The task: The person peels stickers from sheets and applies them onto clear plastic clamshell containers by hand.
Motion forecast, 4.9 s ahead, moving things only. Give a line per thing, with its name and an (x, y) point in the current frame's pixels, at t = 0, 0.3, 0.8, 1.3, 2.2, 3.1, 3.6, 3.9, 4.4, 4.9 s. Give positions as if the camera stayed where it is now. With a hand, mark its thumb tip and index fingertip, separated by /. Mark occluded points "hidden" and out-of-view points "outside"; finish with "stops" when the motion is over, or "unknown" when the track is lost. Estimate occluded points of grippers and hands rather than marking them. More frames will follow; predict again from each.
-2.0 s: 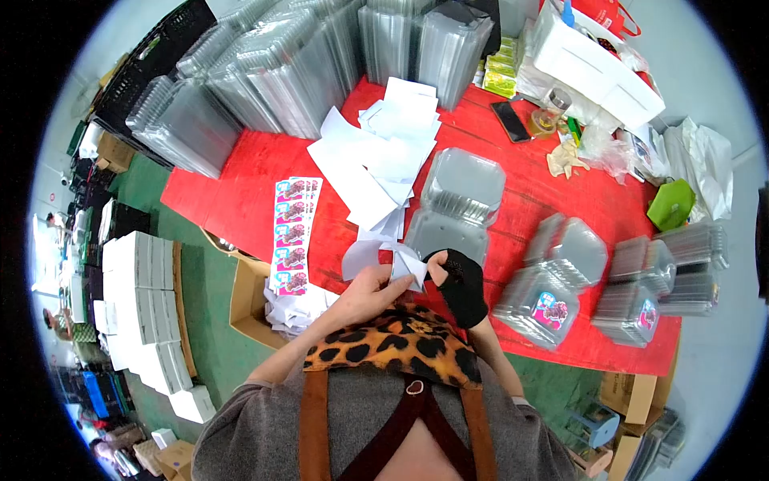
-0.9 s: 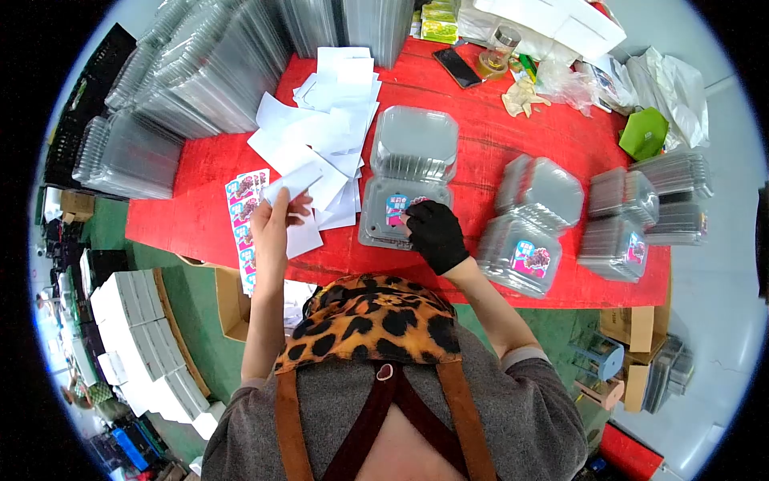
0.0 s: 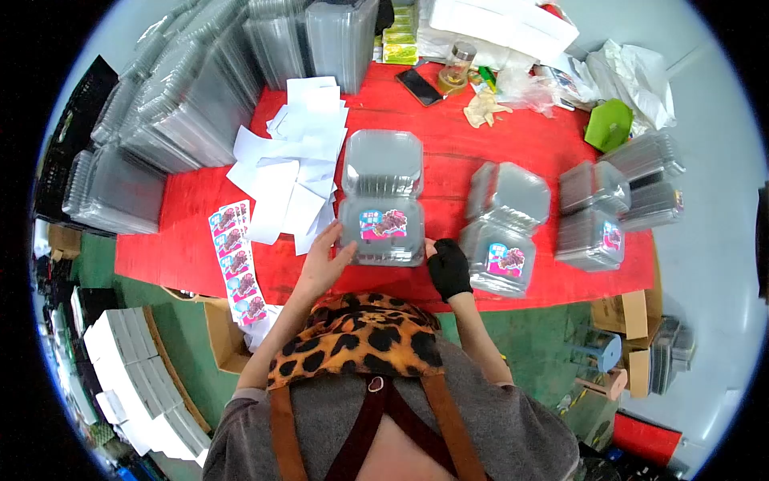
pink grape sticker: (383, 224) (385, 206) (403, 234) (519, 254) (518, 300) (640, 233) stops
clear clamshell container: (382, 195) (383, 193) (400, 188) (516, 225) (515, 267) (633, 201) stops
stack of labeled clamshell containers: (503, 230) (503, 230) (503, 230) (503, 230) (504, 269) (621, 205) (615, 209) stops
left hand: (353, 245)/(339, 225) (340, 225)/(336, 207) (321, 239)/(322, 217) (345, 256)/(350, 243) (522, 222)/(514, 193) (652, 160)/(641, 152) (584, 182)/(579, 170) (489, 198)/(489, 187) (240, 236)/(224, 237) (218, 246)/(208, 246)
right hand: (429, 246)/(428, 242) (419, 223)/(403, 221) (425, 259)/(437, 220) (546, 262)/(541, 259) (528, 332)/(505, 318) (636, 277)/(624, 264) (595, 301)/(585, 294) (547, 282)/(533, 277) (461, 268)/(453, 267) (420, 259)/(416, 254)

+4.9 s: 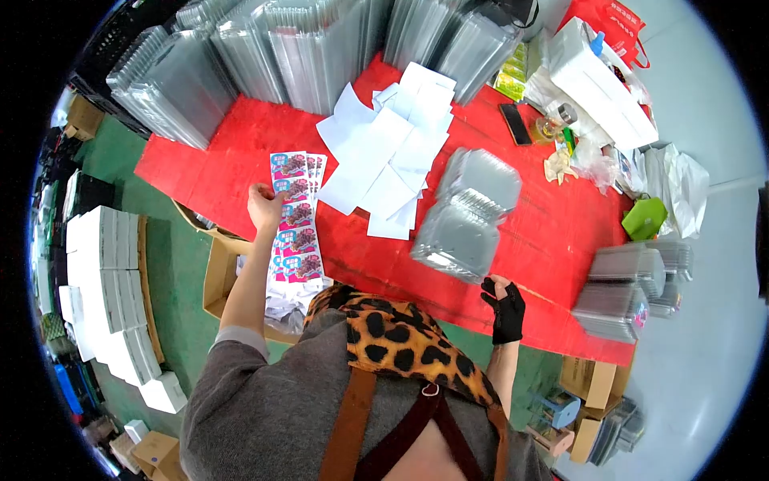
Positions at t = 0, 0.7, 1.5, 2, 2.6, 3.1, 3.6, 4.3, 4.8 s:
sheet of grape stickers: (296, 216) (445, 256) (415, 245) (411, 229) (426, 239) (420, 225) (421, 227) (469, 243) (451, 263)
pink grape sticker: hidden hidden (508, 239) (467, 234) (469, 239) (480, 224) (476, 252) (542, 296) (542, 296)
clear clamshell container: (469, 214) (469, 214) (469, 214) (469, 214) (473, 212) (473, 212) (480, 208) (535, 275) (535, 275)
left hand: (282, 193)/(269, 189) (436, 255)/(442, 257) (404, 244)/(404, 236) (405, 212)/(405, 223) (423, 223)/(423, 233) (410, 203)/(415, 209) (416, 217)/(417, 208) (458, 255)/(458, 253) (458, 278)/(450, 275)
right hand: (499, 284)/(492, 278) (456, 264)/(466, 241) (510, 255)/(509, 249) (470, 250)/(472, 241) (486, 257)/(501, 244) (523, 259)/(502, 255) (491, 272)/(504, 251) (537, 281)/(550, 272) (469, 283)/(473, 268)

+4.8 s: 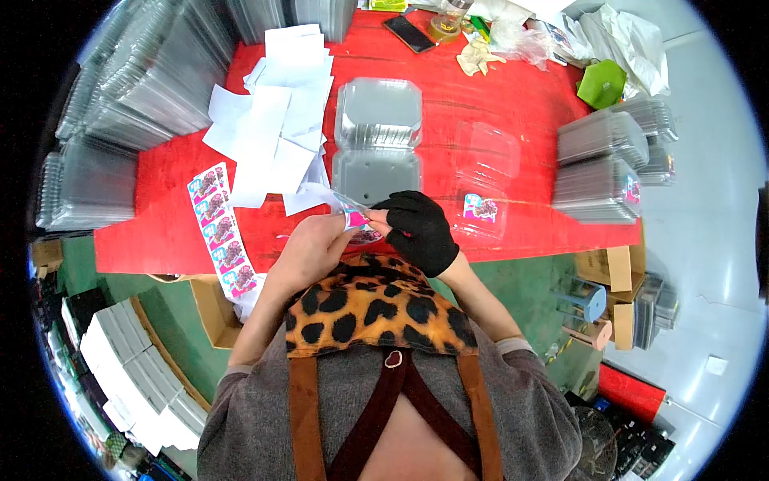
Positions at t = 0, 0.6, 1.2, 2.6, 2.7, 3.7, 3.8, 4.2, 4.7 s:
sheet of grape stickers: (346, 216) (341, 199) (316, 193) (335, 194) (312, 193) (329, 200) (332, 198) (333, 196) (359, 194)
pink grape sticker: (358, 219) (396, 171) (370, 177) (387, 169) (380, 157) (496, 207) (497, 205) (483, 215) (469, 198)
clear clamshell container: (377, 147) (377, 147) (377, 147) (380, 148) (382, 146) (493, 179) (495, 178) (485, 187) (472, 169)
left hand: (358, 230)/(353, 230) (316, 221)/(314, 221) (306, 193)/(312, 197) (321, 199)/(326, 204) (300, 186)/(309, 192) (314, 192)/(322, 184) (320, 193)/(327, 184) (326, 200)/(333, 192) (348, 217)/(353, 217)
right hand: (378, 230)/(371, 212) (416, 182)/(416, 174) (377, 194)/(374, 185) (440, 190)/(429, 197) (448, 179)/(430, 185) (520, 209)/(513, 205) (521, 208)/(514, 208) (515, 216)/(508, 218) (441, 195)/(449, 173)

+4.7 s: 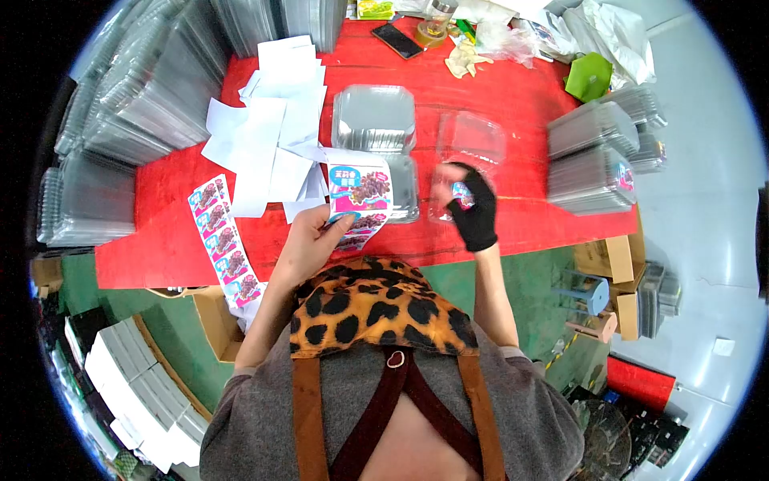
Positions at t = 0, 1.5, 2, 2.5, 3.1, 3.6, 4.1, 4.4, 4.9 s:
sheet of grape stickers: (359, 195) (294, 209) (308, 211) (335, 208) (312, 203) (300, 183) (335, 183) (330, 188) (340, 201)
pink grape sticker: hidden (384, 166) (369, 183) (375, 182) (375, 171) (447, 182) (478, 195) stops
clear clamshell container: (375, 150) (375, 150) (375, 150) (374, 151) (377, 150) (459, 146) (476, 170) stops
left hand: (350, 218)/(355, 218) (282, 200)/(289, 199) (298, 201)/(304, 205) (325, 199)/(332, 206) (290, 183)/(300, 188) (294, 192)/(298, 184) (335, 204)/(338, 194) (332, 209)/(336, 201) (355, 235)/(364, 230)
right hand: (439, 192)/(445, 170) (398, 184)/(394, 173) (371, 206)/(370, 196) (420, 195)/(424, 186) (411, 180)/(401, 172) (479, 192)/(484, 177) (510, 194)/(505, 195) (503, 202)/(502, 208) (367, 232)/(365, 215)

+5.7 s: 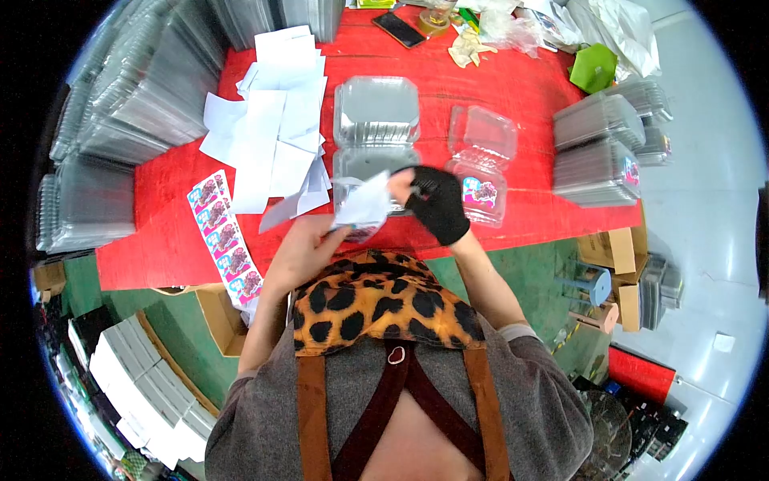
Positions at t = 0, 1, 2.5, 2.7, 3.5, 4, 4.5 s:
sheet of grape stickers: (342, 210) (321, 186) (307, 182) (308, 180) (342, 173) (340, 180) (344, 182)
pink grape sticker: (368, 197) (377, 175) (376, 165) (374, 172) (485, 192) stops
clear clamshell container: (376, 144) (376, 144) (376, 142) (374, 139) (483, 167) stops
left hand: (347, 227)/(338, 231) (317, 196)/(323, 193) (296, 180)/(304, 184) (299, 180)/(305, 185) (326, 199)/(337, 200) (350, 212)/(354, 210) (356, 218)/(357, 214)
right hand: (394, 193)/(393, 186) (375, 196)/(373, 186) (409, 180)/(414, 161) (405, 188)/(418, 158) (513, 203)/(511, 200) (387, 216)/(383, 201) (374, 219)/(373, 210)

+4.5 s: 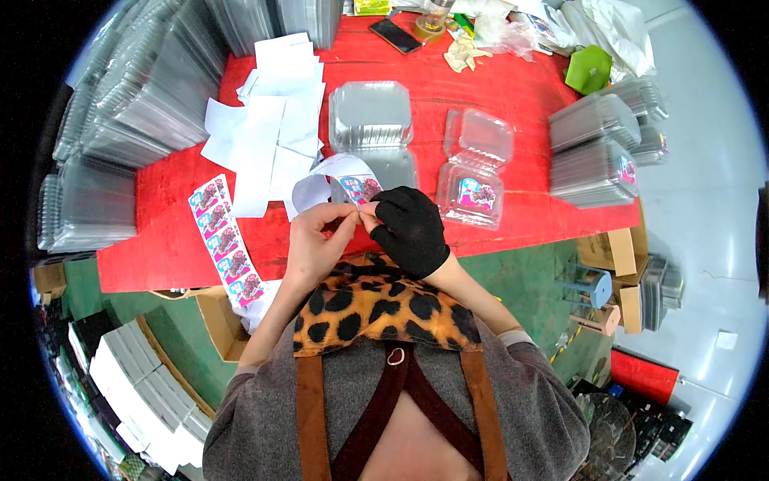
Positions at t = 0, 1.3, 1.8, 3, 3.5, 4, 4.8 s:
sheet of grape stickers: (341, 184) (334, 203) (268, 192) (273, 140) stops
sheet of grape stickers: (223, 242) (223, 242) (223, 242) (223, 242) (223, 242) (223, 242) (234, 191)
pink grape sticker: (361, 190) (369, 196) (377, 169) (376, 179) (378, 162) (370, 186) (486, 194)
clear clamshell container: (371, 147) (371, 147) (371, 147) (371, 145) (371, 145) (365, 138) (483, 168)
left hand: (353, 217)/(353, 213) (353, 225)/(356, 230) (250, 193)/(266, 192) (342, 196)/(329, 185) (266, 181)/(263, 175) (217, 219)/(194, 231) (217, 183)/(223, 179)
right hand: (369, 218)/(369, 208) (387, 203)/(387, 200) (387, 185)/(383, 175) (425, 191)/(426, 188) (421, 163)/(403, 169) (405, 193)/(411, 162) (515, 200)/(508, 193)

